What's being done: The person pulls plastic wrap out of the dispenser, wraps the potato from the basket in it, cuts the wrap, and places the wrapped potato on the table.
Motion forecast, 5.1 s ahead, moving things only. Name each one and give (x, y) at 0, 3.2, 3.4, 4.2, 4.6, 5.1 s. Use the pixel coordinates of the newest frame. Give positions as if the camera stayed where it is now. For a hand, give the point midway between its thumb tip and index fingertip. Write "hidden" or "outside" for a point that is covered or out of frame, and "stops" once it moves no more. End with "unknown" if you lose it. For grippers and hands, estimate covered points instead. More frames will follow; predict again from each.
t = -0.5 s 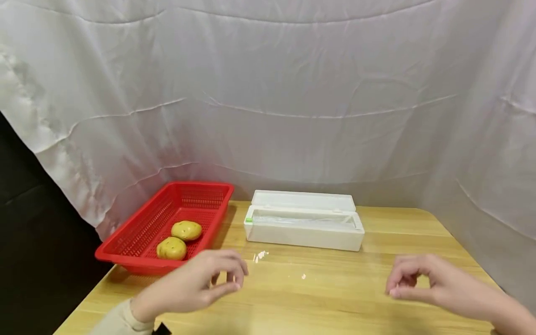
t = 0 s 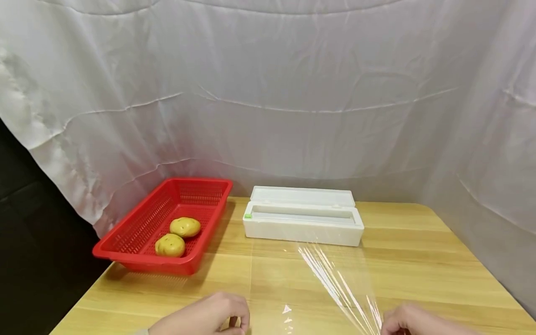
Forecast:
left hand: (246, 333) outside outside (226, 269) (215, 244) (205, 224)

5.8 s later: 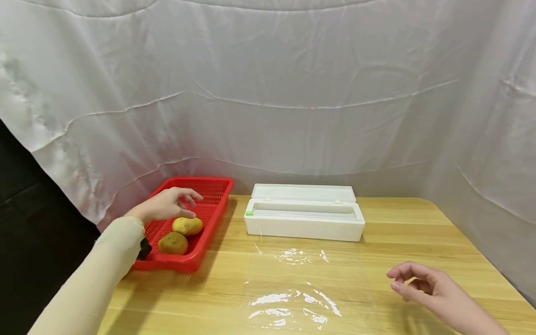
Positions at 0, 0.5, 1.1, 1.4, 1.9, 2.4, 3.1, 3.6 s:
yellow potato: (188, 225) (188, 225) (188, 225) (188, 225) (190, 224) (190, 221) (193, 200) (208, 198)
left hand: (201, 209) (200, 210) (191, 220) (191, 223) (193, 224) (196, 221) (199, 201) (214, 199)

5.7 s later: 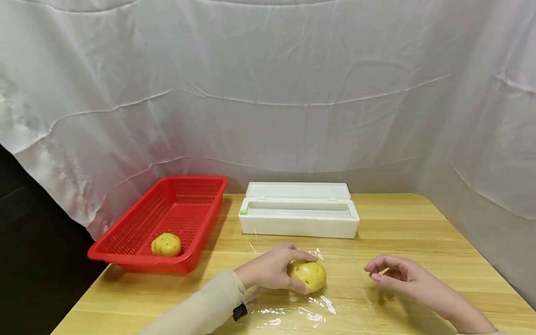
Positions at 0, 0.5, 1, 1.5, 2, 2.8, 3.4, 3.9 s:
left hand: (314, 277) (316, 278) (311, 280) (307, 279) (306, 277) (253, 313) (238, 329) (238, 326)
right hand: (374, 273) (374, 275) (375, 275) (375, 276) (375, 276) (371, 317) outside outside

